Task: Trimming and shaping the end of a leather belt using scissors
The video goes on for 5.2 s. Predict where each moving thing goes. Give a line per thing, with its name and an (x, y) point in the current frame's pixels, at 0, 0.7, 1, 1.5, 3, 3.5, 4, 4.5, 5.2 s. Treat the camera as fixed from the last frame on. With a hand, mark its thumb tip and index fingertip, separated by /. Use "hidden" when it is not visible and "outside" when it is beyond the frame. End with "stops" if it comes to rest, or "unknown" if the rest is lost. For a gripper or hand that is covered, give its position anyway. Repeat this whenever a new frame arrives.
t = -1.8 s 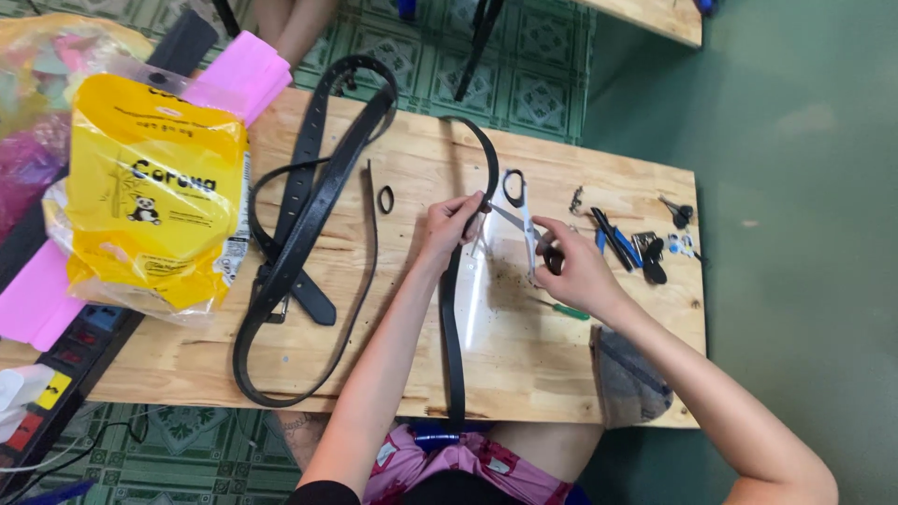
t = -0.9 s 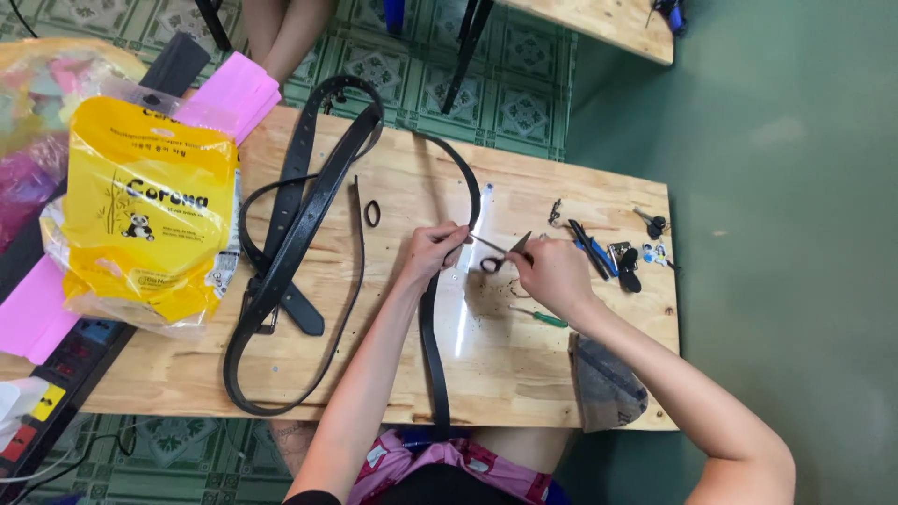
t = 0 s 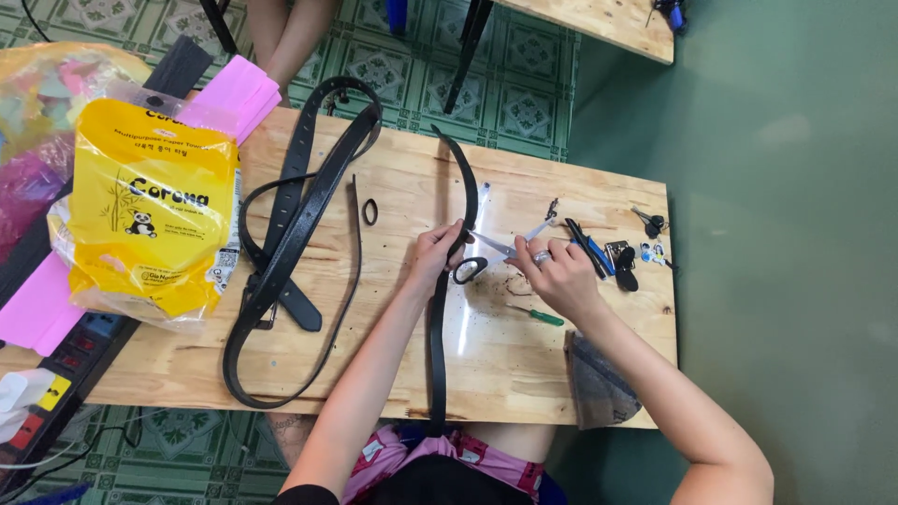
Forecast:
right hand: (516, 257)/(520, 242) (512, 259)/(509, 267) (528, 275)/(515, 244) (525, 260)/(524, 260) (505, 267)/(508, 272) (507, 261)/(504, 272) (522, 255)/(515, 243) (504, 266)/(511, 267) (510, 277)/(513, 249)

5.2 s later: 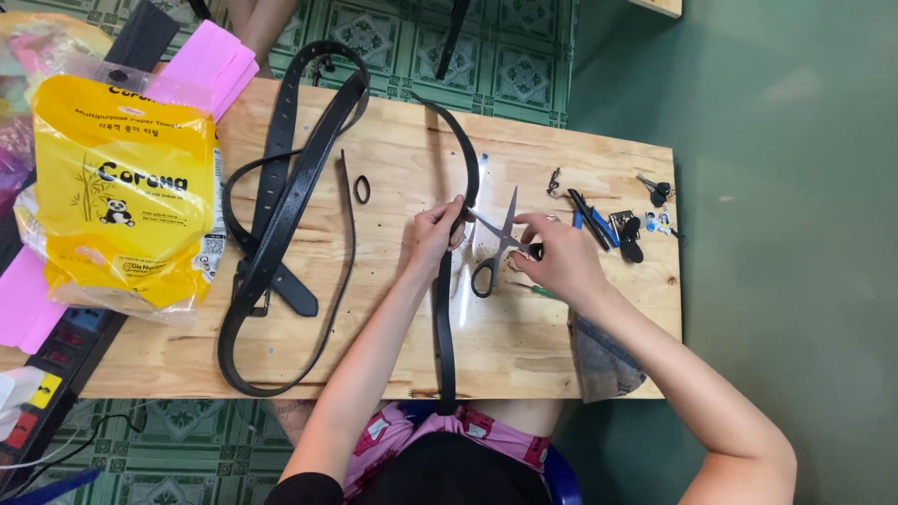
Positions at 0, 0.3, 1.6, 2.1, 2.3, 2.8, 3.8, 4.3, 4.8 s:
large black-handled scissors: (505, 240) (502, 239) (511, 226) (513, 248) (512, 250) (505, 240) (511, 248) (517, 242) (522, 248)
left hand: (459, 201)/(467, 218) (456, 202)/(465, 216) (462, 203)/(468, 216) (474, 211)/(477, 224) (473, 210)/(478, 223) (462, 198)/(469, 216) (476, 211)/(479, 213) (479, 212)/(476, 199) (478, 207)/(482, 196)
right hand: (514, 257)/(516, 227) (525, 241)/(508, 225) (530, 236)/(521, 224) (516, 250)/(516, 257) (511, 243)/(521, 266) (525, 273)/(502, 239) (512, 246)/(513, 261) (521, 250)/(528, 250) (522, 248)/(519, 256)

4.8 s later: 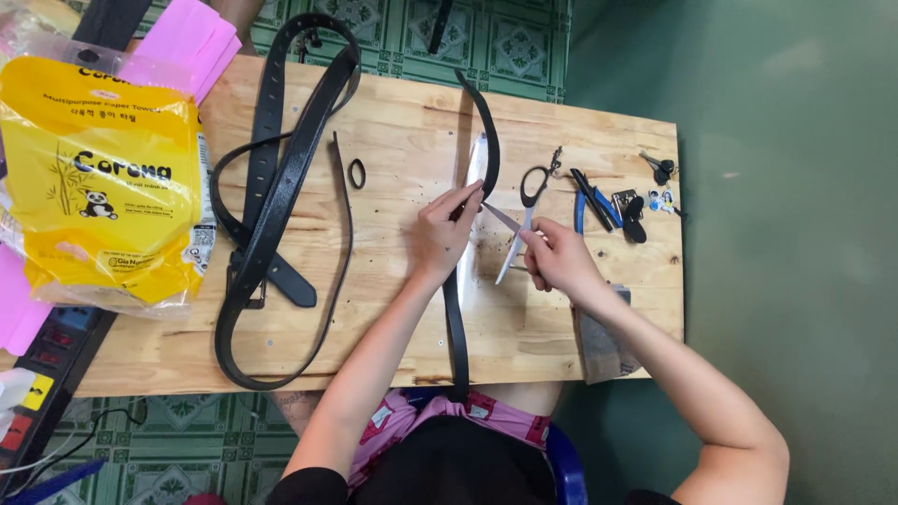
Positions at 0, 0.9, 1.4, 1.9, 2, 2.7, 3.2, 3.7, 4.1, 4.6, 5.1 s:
black leather belt strap: (455, 233) (448, 228) (425, 228) (419, 244) (417, 245) (417, 245) (418, 234) (430, 212) (434, 233) (431, 265) (436, 273)
large black-handled scissors: (523, 231) (564, 253) (568, 257) (552, 241) (546, 228) (534, 221) stops
left hand: (478, 191)/(482, 179) (448, 171)/(454, 177) (432, 230)/(429, 213) (416, 259)/(407, 235) (414, 257)/(407, 235) (404, 356)/(408, 344) (432, 384)/(429, 358) (436, 357)/(432, 337) (435, 310)/(435, 291) (446, 292)/(440, 261) (417, 339)/(412, 344)
right hand: (524, 233)/(521, 241) (567, 262)/(563, 251) (561, 273)/(569, 261) (537, 259)/(553, 244) (543, 243)/(551, 232) (574, 279)/(574, 275) (642, 348)/(639, 345) (644, 340)/(640, 338) (642, 341)/(639, 340) (641, 348)/(638, 345) (600, 342)/(601, 334)

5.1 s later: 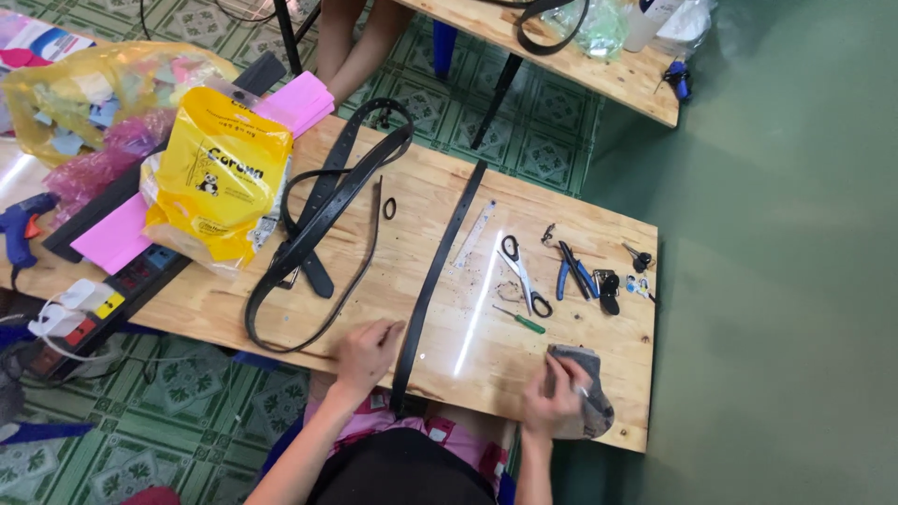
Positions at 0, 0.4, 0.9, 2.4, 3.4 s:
left hand: (403, 327)/(398, 334) (437, 311)/(472, 331) (420, 319)/(421, 287) (271, 292)/(287, 279) (410, 328)/(447, 323)
right hand: (549, 363)/(552, 355) (460, 333)/(471, 312) (543, 343)/(581, 327) (638, 386)/(657, 357) (422, 372)/(448, 319)

